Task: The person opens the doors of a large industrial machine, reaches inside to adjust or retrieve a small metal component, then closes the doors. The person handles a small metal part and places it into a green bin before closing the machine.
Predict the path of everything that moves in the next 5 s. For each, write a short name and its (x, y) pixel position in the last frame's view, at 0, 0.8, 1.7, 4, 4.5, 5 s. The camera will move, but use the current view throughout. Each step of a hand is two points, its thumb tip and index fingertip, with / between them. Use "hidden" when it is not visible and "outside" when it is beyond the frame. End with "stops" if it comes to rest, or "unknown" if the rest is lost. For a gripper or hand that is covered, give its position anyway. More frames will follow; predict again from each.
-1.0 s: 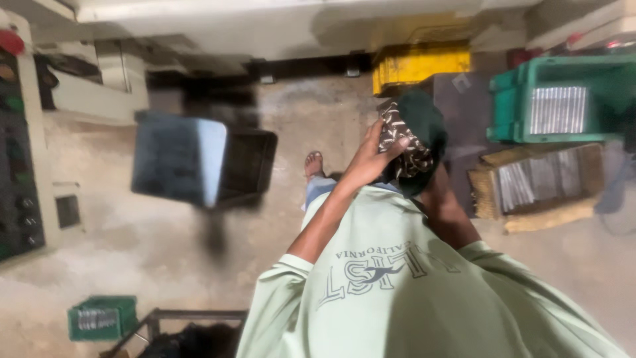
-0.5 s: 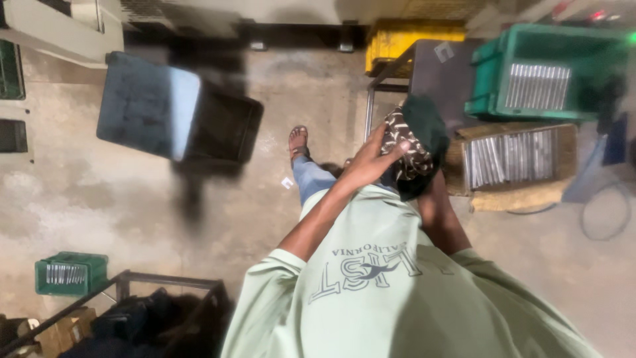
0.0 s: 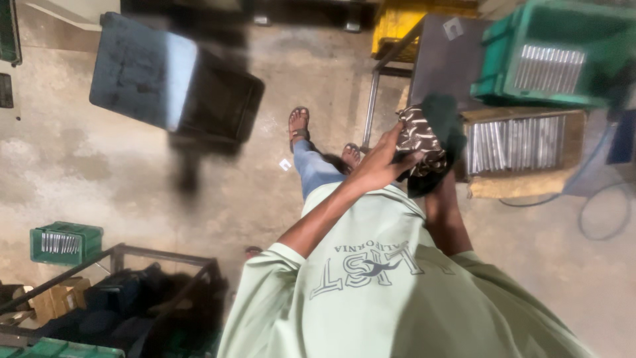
brown and white patterned cloth: (420, 141) (483, 105) (431, 263) stops
dark green cloth: (445, 134) (426, 146) stops
small white paper tag: (285, 165) (285, 165) (285, 165) (290, 140) (286, 186) (320, 253)
left hand: (420, 157)/(399, 120) (392, 161)/(390, 154) (298, 199)/(297, 207) (302, 128)/(303, 128) (295, 166)/(299, 158) (323, 217)/(325, 210)
right hand: (427, 122)/(418, 114) (442, 116)/(469, 105) (404, 146)/(438, 126) unknown

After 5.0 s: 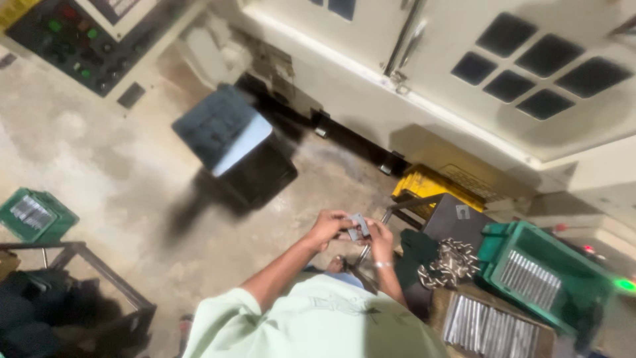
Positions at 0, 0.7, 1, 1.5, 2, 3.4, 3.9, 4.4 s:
small white paper tag: (358, 227) (270, 213) (214, 206) hidden hidden hidden hidden hidden
left hand: (351, 223)/(353, 221) (260, 211)/(261, 209) (212, 208)/(209, 199) (183, 237)/(180, 241) (201, 232)/(197, 236) (424, 23)/outside outside outside
right hand: (370, 222)/(364, 220) (278, 209)/(276, 205) (276, 198)/(276, 199) (308, 249)/(304, 256) (326, 231)/(318, 236) (392, 30)/(419, 26) (396, 34)/(397, 42) (393, 32)/(400, 34)

